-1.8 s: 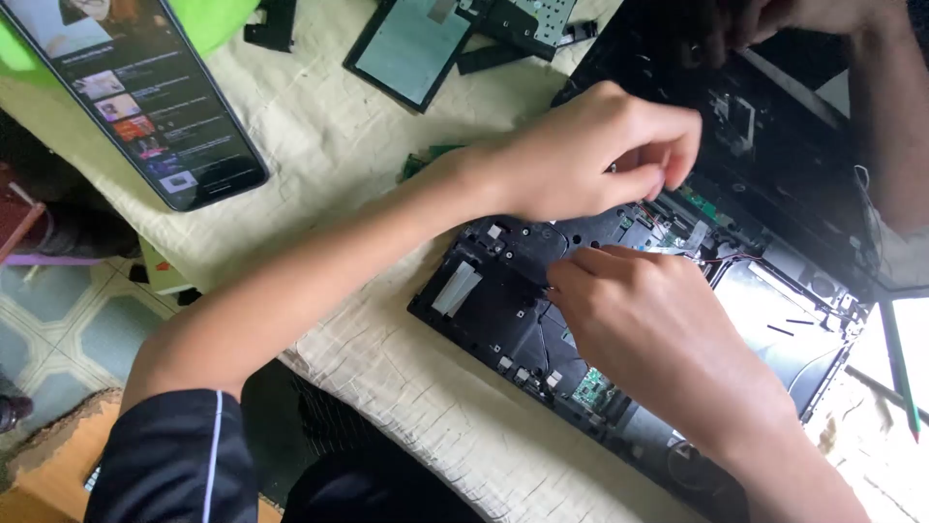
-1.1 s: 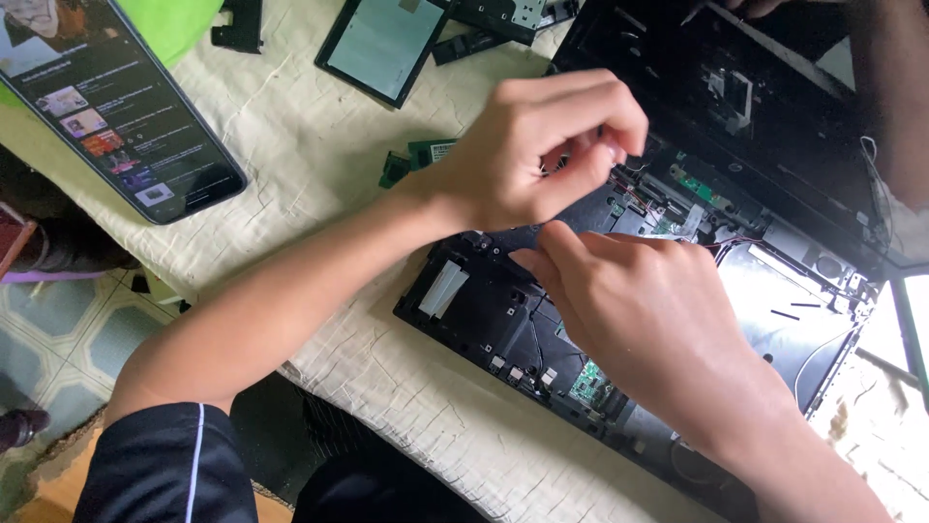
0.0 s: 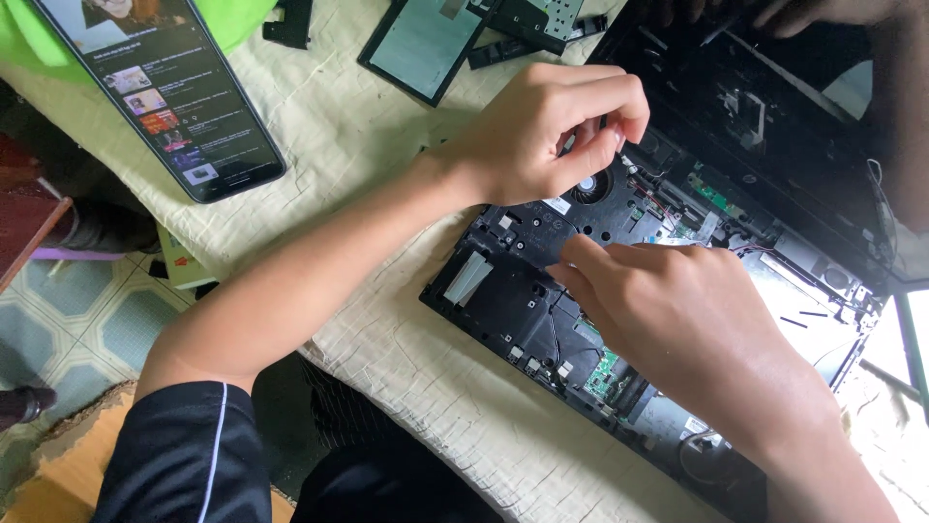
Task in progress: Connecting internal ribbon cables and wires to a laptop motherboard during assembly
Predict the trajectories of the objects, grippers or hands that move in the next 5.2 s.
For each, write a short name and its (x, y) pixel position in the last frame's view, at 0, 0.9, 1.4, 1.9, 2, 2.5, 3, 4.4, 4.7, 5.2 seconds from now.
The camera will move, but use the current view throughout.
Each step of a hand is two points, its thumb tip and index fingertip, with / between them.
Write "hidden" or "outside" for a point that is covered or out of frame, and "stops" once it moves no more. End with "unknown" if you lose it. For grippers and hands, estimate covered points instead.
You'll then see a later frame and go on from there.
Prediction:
right hand: (565, 277)/(601, 288) (583, 264)/(576, 268) (585, 277)/(561, 247) (592, 273)/(565, 254) (586, 275)/(565, 256) (612, 306)/(542, 256) (597, 272)/(531, 244) (560, 258)/(628, 294) (598, 277)/(547, 241) (579, 257)/(594, 294)

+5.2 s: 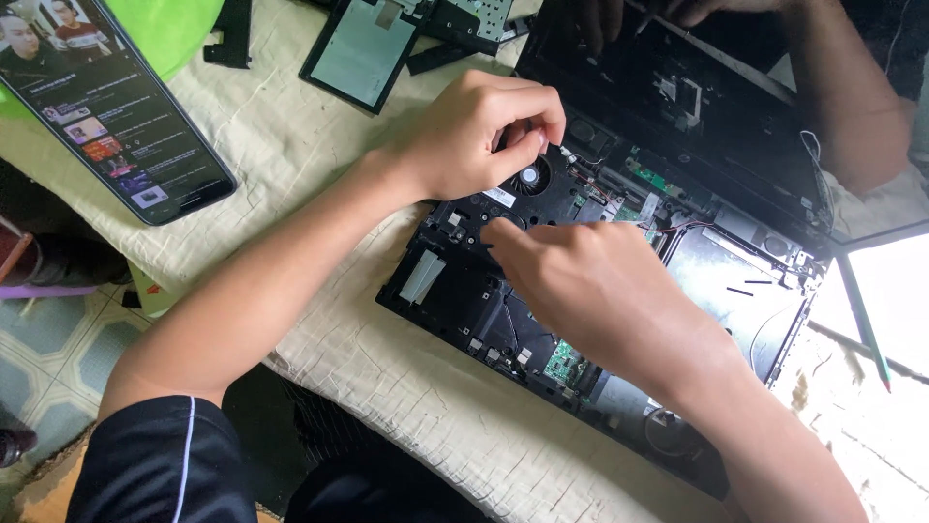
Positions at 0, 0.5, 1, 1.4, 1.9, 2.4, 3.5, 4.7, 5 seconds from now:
left hand: (544, 134)/(547, 147) (544, 136)/(546, 147) (541, 138)/(548, 148) (542, 137)/(546, 149) (539, 138)/(543, 150) (537, 138)/(541, 150) (542, 135)/(558, 127) (547, 137)/(562, 134) (545, 136)/(559, 137)
right hand: (520, 245)/(536, 279) (493, 261)/(540, 265) (554, 268)/(488, 245) (515, 265)/(502, 244) (516, 266)/(490, 234) (517, 269)/(499, 241) (514, 275)/(515, 248) (535, 255)/(506, 248) (497, 250)/(536, 276)

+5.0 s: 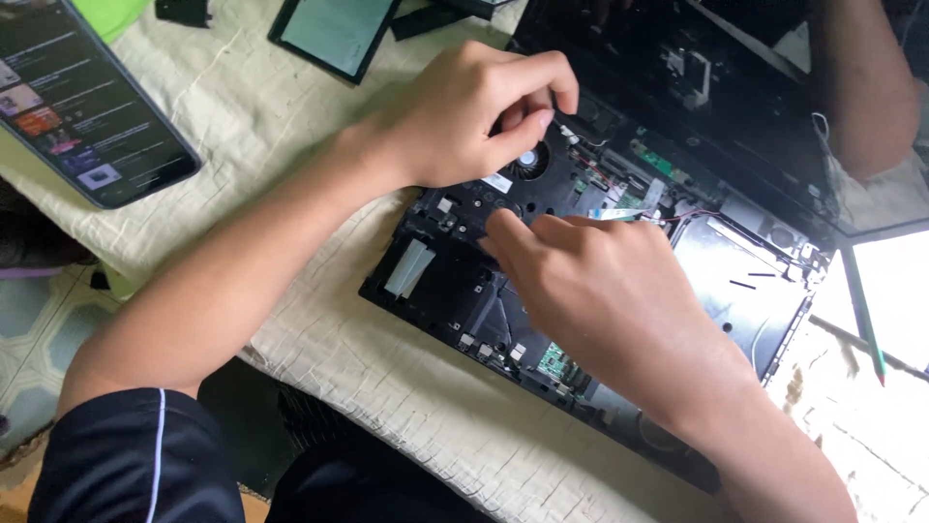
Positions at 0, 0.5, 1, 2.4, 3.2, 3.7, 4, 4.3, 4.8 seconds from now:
left hand: (549, 115)/(565, 117) (547, 110)/(563, 108) (553, 96)/(564, 95) (549, 97)/(560, 97) stops
right hand: (494, 242)/(536, 271) (502, 255)/(500, 241) (527, 259)/(493, 222) (526, 259)/(490, 217) (521, 256)/(491, 232) (497, 258)/(516, 256) (515, 265)/(490, 222) (511, 251)/(507, 236) (504, 253)/(521, 261)

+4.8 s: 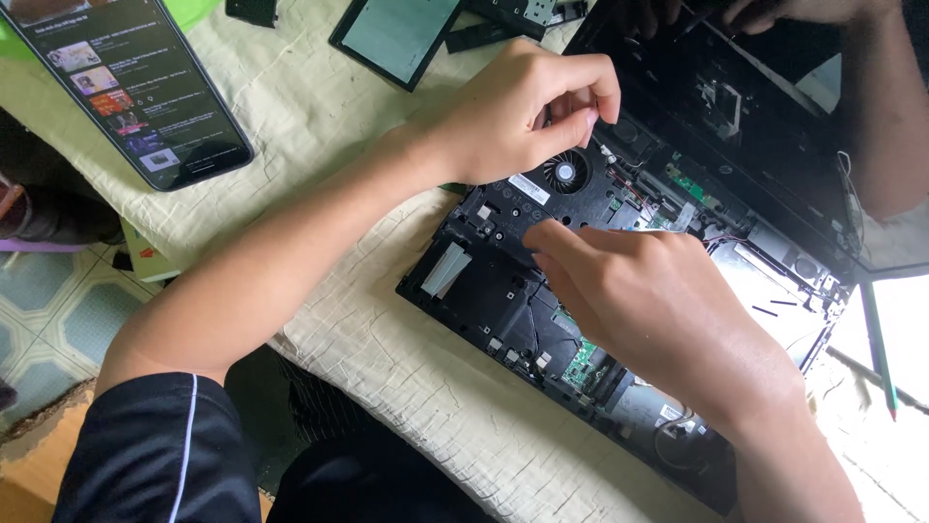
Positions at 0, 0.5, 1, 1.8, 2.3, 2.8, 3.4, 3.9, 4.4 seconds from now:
thin black wire: (530, 308) (532, 307) (537, 307) (536, 304) (531, 299) (527, 300) (530, 301) (529, 302) (536, 326)
right hand: (544, 262)/(560, 271) (530, 263)/(553, 273) (532, 263)/(556, 267) (547, 268)/(530, 232) (493, 213)/(542, 227) (512, 202)/(518, 189) (509, 205)/(517, 191) (498, 209)/(512, 213) (506, 231)/(466, 201)

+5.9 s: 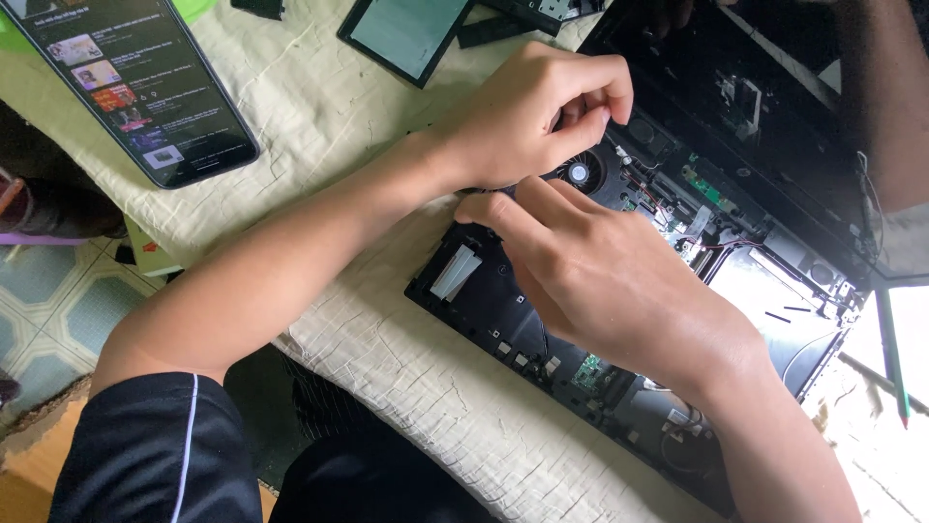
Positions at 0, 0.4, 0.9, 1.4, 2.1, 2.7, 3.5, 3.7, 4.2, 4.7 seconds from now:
thin black wire: (544, 334) (541, 327) (540, 331) (540, 349) (536, 327) (536, 313) (535, 313) (537, 314) (548, 345) hidden
right hand: (523, 249)/(476, 212) (506, 228)/(503, 230) (483, 237)/(524, 261) (505, 258)/(477, 224) (482, 238)/(518, 243) (504, 227)/(523, 238) (521, 234)/(484, 182) (512, 236)/(542, 236) (522, 233)/(498, 208) (495, 221)/(516, 224)

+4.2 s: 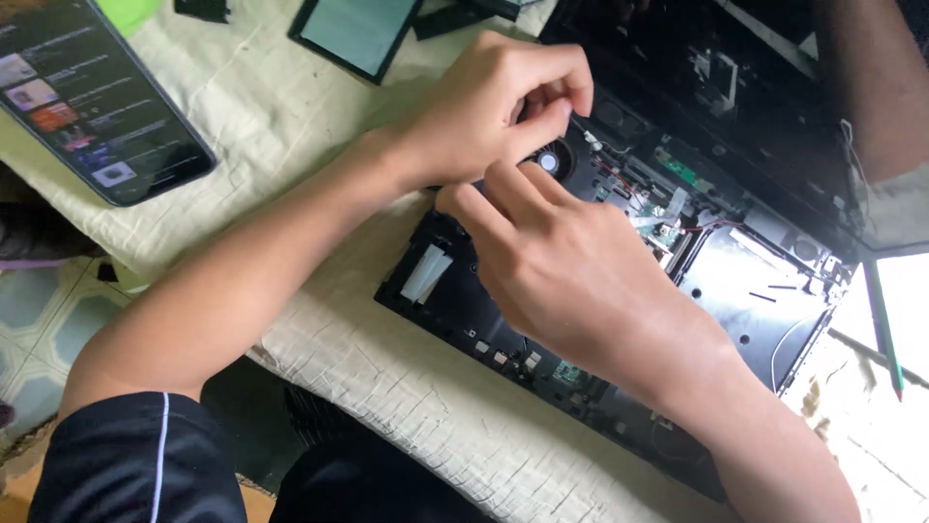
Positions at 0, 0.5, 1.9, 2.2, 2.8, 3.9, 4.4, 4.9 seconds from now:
thin black wire: (524, 343) hidden (514, 302) (514, 302) stops
left hand: (571, 104)/(576, 117) (571, 110)/(577, 119) (560, 85)/(571, 95) (560, 87)/(571, 98) (560, 89)/(571, 100) (558, 92)/(574, 98) (562, 85)/(576, 97) (554, 91)/(571, 100)
right hand: (491, 229)/(464, 204) (462, 219)/(484, 220) (492, 197)/(495, 171) (493, 195)/(496, 169) (495, 192)/(508, 181) (485, 189)/(502, 167) (515, 208)/(481, 183) (497, 205)/(496, 198)

